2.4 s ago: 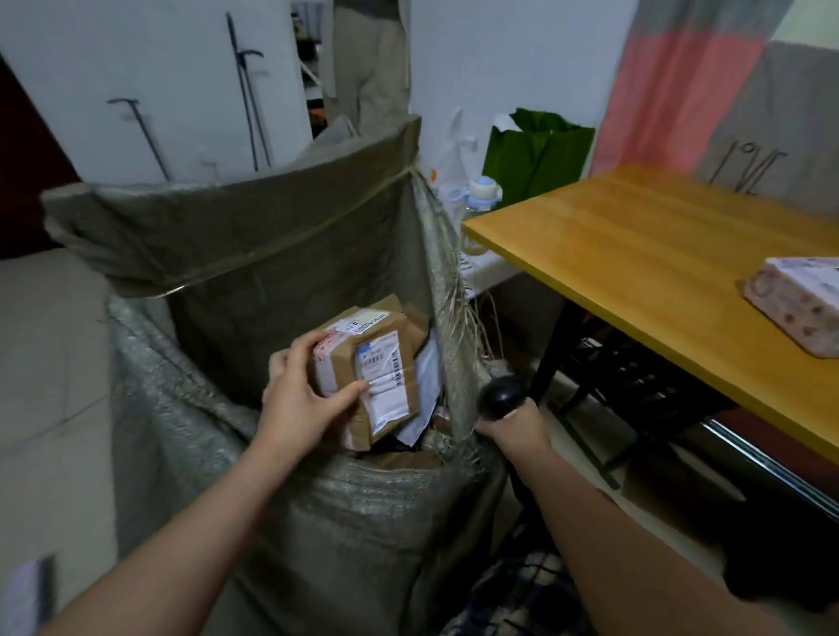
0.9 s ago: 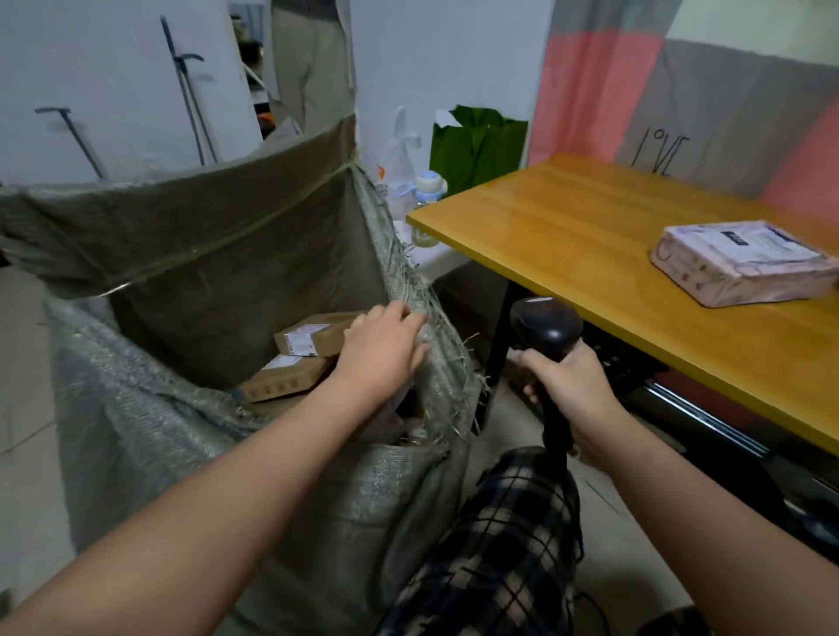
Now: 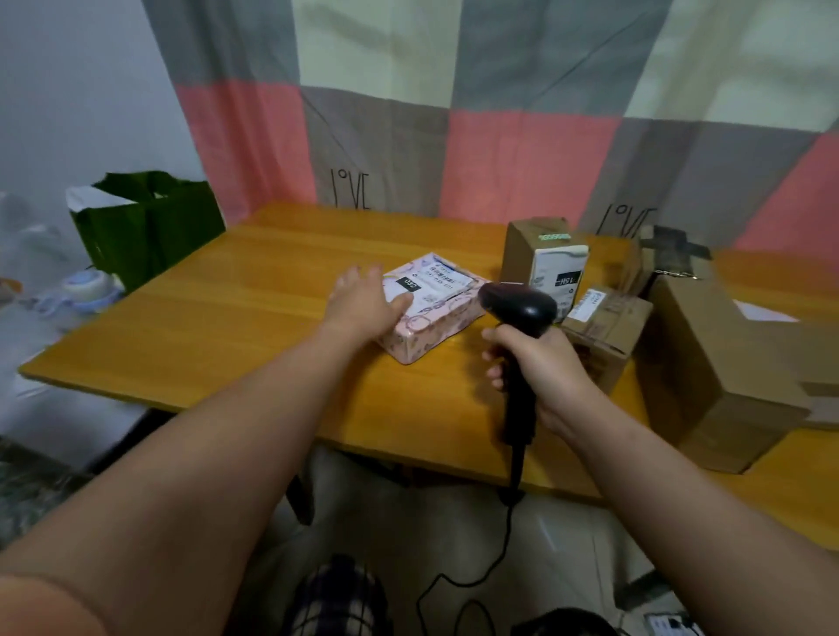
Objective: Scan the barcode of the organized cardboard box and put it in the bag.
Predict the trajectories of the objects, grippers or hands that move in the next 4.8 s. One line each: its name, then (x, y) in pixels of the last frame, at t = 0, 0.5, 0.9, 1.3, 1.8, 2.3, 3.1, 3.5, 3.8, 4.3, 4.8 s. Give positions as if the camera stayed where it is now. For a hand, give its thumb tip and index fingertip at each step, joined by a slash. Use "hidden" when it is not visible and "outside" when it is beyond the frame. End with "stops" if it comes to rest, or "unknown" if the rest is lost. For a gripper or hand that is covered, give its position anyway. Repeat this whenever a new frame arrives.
black barcode scanner: (519, 341) (472, 363) (477, 354) (462, 374) (465, 373) (467, 377) outside outside outside (376, 407) (626, 301)
pink patterned box: (426, 304) (401, 336) (381, 319) (371, 315) (377, 312) (379, 311) outside outside outside outside outside
left hand: (410, 296)/(375, 267) (378, 341)/(350, 334) (344, 356)/(322, 328) (337, 365)/(314, 333) (344, 362)/(318, 330) (346, 361)/(317, 327) outside outside outside (278, 413)/(260, 360) (557, 265)/(535, 217)
right hand: (480, 332)/(482, 334) (430, 352)/(433, 337) (429, 358)/(441, 341) (427, 370)/(440, 389) (422, 368)/(438, 390) (424, 370)/(441, 396) outside outside outside (343, 425)/(360, 434) (595, 275)/(600, 285)

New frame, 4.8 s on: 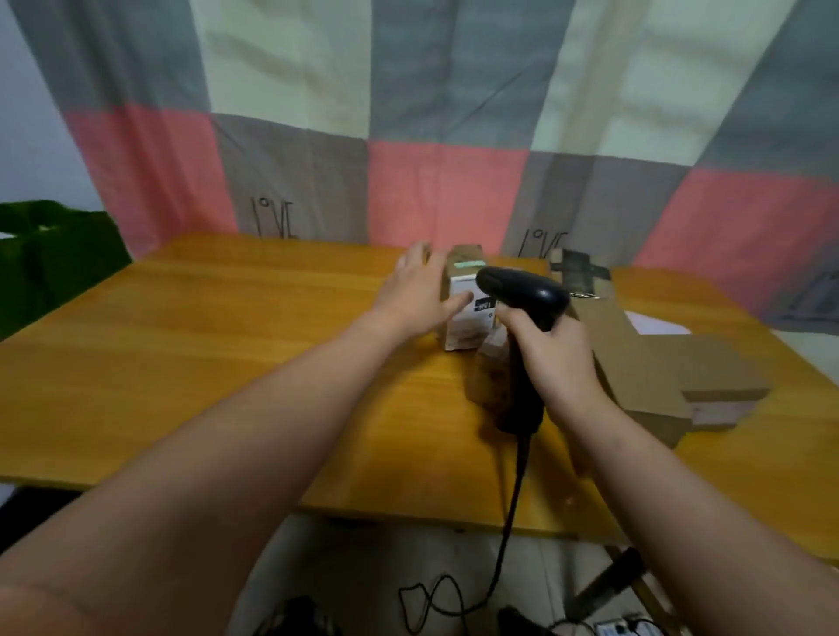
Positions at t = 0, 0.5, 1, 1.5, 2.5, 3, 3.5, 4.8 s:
black barcode scanner: (527, 328) (527, 332) (442, 357) (483, 380) (425, 424) (249, 503) outside (267, 530)
cardboard box with 15N label: (467, 299) (445, 299) (342, 388) (352, 344) (323, 362) (56, 495) outside hidden
left hand: (469, 293)/(447, 247) (445, 307)/(423, 237) (337, 412)/(315, 327) (366, 358)/(316, 253) (328, 368)/(302, 296) (144, 475)/outside outside (155, 567)/(151, 500)
right hand: (498, 304)/(503, 314) (498, 319)/(513, 338) (416, 363)/(435, 376) (447, 371)/(455, 374) (388, 430)/(394, 438) (204, 531)/(215, 524) outside (228, 567)/(250, 546)

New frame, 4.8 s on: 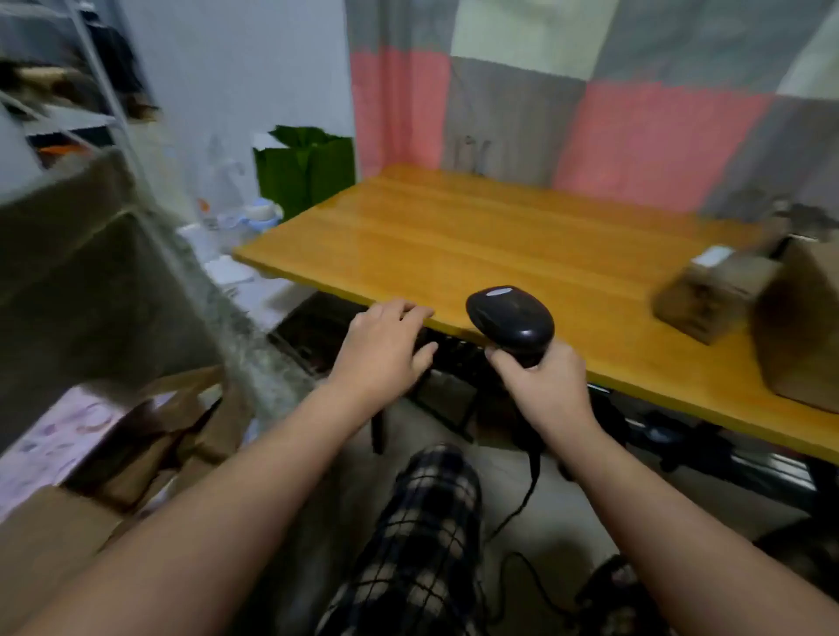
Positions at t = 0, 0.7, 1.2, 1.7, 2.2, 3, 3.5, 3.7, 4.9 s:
black barcode scanner: (515, 330) (833, 333) (715, 305) (690, 308) (663, 286) (661, 286) (648, 309) (651, 309) (199, 427)
small cardboard box with 150 label: (714, 294) (712, 292) (583, 285) (588, 291) (572, 288) (552, 272) (555, 253) (554, 251) outside
left hand: (437, 336)/(431, 301) (741, 298)/(715, 252) (548, 310)/(578, 263) (606, 261)/(588, 234) (591, 274)/(548, 213) (543, 290)/(526, 223) (545, 273)/(530, 208) (542, 273)/(524, 206) (3, 561)/outside
right hand: (488, 344)/(498, 340) (786, 336)/(805, 326) (677, 301)/(692, 288) (662, 284)/(664, 283) (643, 260)/(629, 262) (620, 281)/(631, 279) (622, 314)/(631, 326) (624, 311)/(632, 323) (183, 485)/(187, 434)

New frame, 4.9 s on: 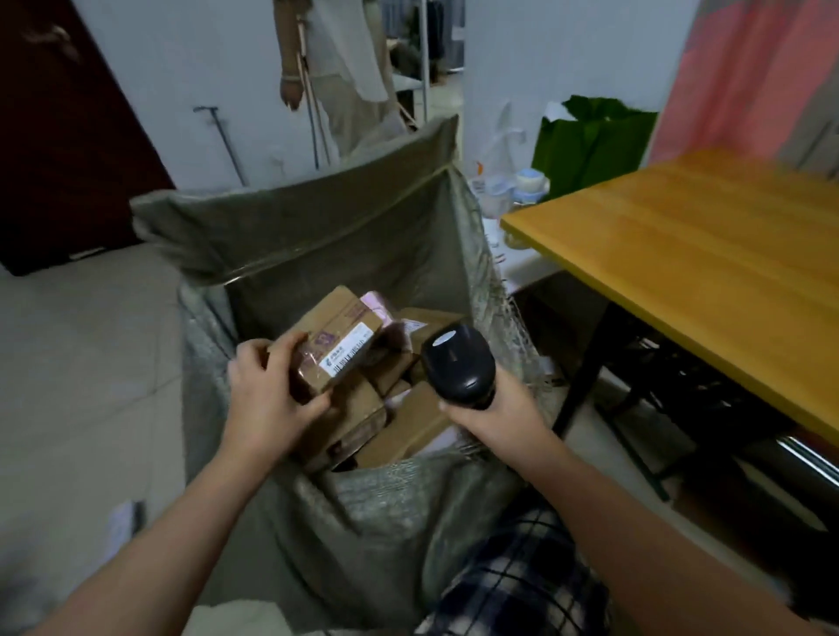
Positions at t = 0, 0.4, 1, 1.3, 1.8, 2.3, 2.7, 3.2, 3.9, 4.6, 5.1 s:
black barcode scanner: (460, 367) (443, 441) (490, 440) (475, 451) (588, 379) (624, 440) (708, 437) outside hidden outside outside
gray-green woven sack: (354, 380) (351, 391) (351, 399) (355, 410) (341, 446) (347, 490) (344, 441) (630, 340) stops
small cardboard box with 150 label: (330, 340) (280, 380) (281, 388) (281, 388) hidden hidden hidden hidden hidden hidden hidden
left hand: (327, 397)/(298, 334) (294, 411)/(272, 363) (421, 462)/(420, 444) (433, 458)/(432, 450) (461, 419)/(424, 387) (521, 487)/(476, 469) (601, 430)/(563, 426) outside outside outside outside
right hand: (437, 407)/(450, 369) (440, 480)/(445, 428) (490, 484)/(482, 441) (461, 505)/(452, 452) (552, 429)/(560, 407) (587, 493)/(588, 478) (675, 481)/(690, 461) outside outside outside outside

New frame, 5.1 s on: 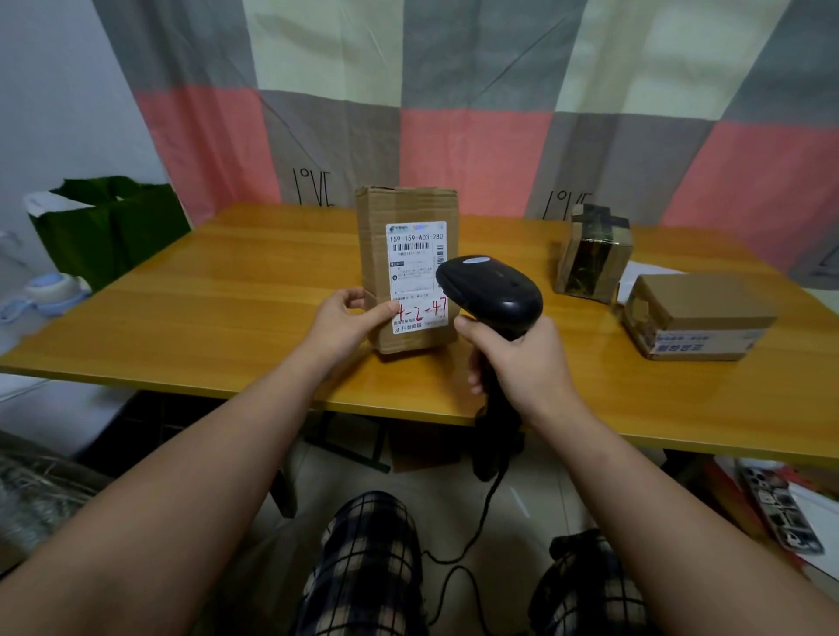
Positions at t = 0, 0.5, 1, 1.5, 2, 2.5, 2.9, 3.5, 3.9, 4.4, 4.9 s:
black barcode scanner: (496, 321) (496, 322) (346, 379) (85, 563) (176, 508) (198, 470) (294, 418) (701, 295) (699, 282) (617, 290) (521, 275)
gray-green woven sack: (46, 505) (46, 505) (46, 505) (46, 505) outside outside (16, 464) stops
long cardboard box with red handwriting: (409, 269) (407, 267) (215, 340) outside outside (12, 580) outside stops
cardboard box with black tape: (594, 253) (594, 253) (594, 253) (594, 253) (594, 253) (594, 253) (594, 253) (594, 253) (598, 249) (504, 256) (429, 313)
flat cardboard box with side label: (699, 316) (699, 316) (699, 316) (699, 316) (699, 316) (699, 316) (699, 316) (699, 316) (652, 305) (575, 310) (563, 298)
left hand: (398, 305)/(368, 292) (399, 303)/(370, 292) (244, 387)/(205, 369) outside outside (64, 550)/(10, 562) (179, 446)/(152, 418) (591, 289)/(576, 257) (636, 240)/(609, 224) (504, 257)/(478, 231) (421, 304)/(418, 275)
right hand: (454, 318)/(466, 329) (459, 320)/(467, 334) (308, 401)/(325, 421) outside/(84, 564) (160, 557)/(169, 511) (179, 510)/(188, 478) (254, 445)/(275, 414) (670, 285)/(665, 283) (681, 273)/(675, 266) (585, 279)/(585, 269) (486, 278)/(495, 265)

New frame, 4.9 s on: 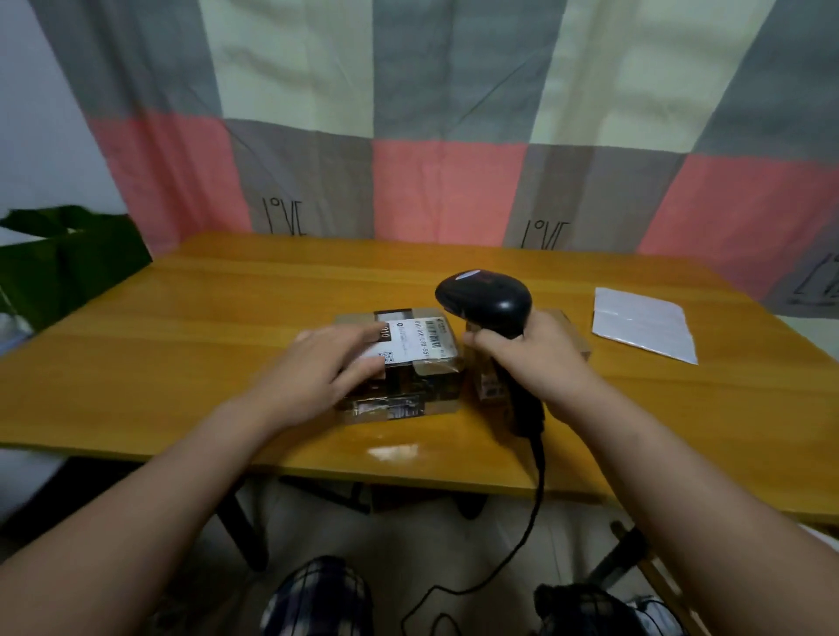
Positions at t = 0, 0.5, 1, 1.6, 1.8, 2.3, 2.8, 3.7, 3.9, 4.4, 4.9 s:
black barcode scanner: (498, 325) (455, 348) (454, 318) (434, 367) (431, 364) (444, 370) (393, 396) outside outside (272, 459) (589, 421)
cardboard box with black tape: (400, 363) (376, 368) (365, 357) (339, 341) (341, 343) (347, 339) (285, 365) outside outside outside hidden
flat cardboard box with side label: (544, 351) (543, 348) (543, 348) (543, 348) (543, 348) (543, 348) (543, 348) (543, 348) (543, 348) (543, 348) (521, 345)
left hand: (389, 360)/(387, 322) (365, 366)/(330, 286) (366, 367)/(320, 299) (334, 355)/(289, 283) (333, 340)/(287, 287) (334, 319)/(297, 294) (279, 343)/(218, 307) outside outside (183, 445)/(174, 414) (505, 378)/(474, 314)
right hand: (460, 329)/(469, 313) (419, 342)/(426, 330) (406, 316)/(435, 293) (393, 372)/(407, 373) (388, 371)/(405, 369) (407, 370)/(417, 383) (352, 400)/(360, 403) outside outside (228, 481)/(246, 471) (547, 417)/(554, 419)

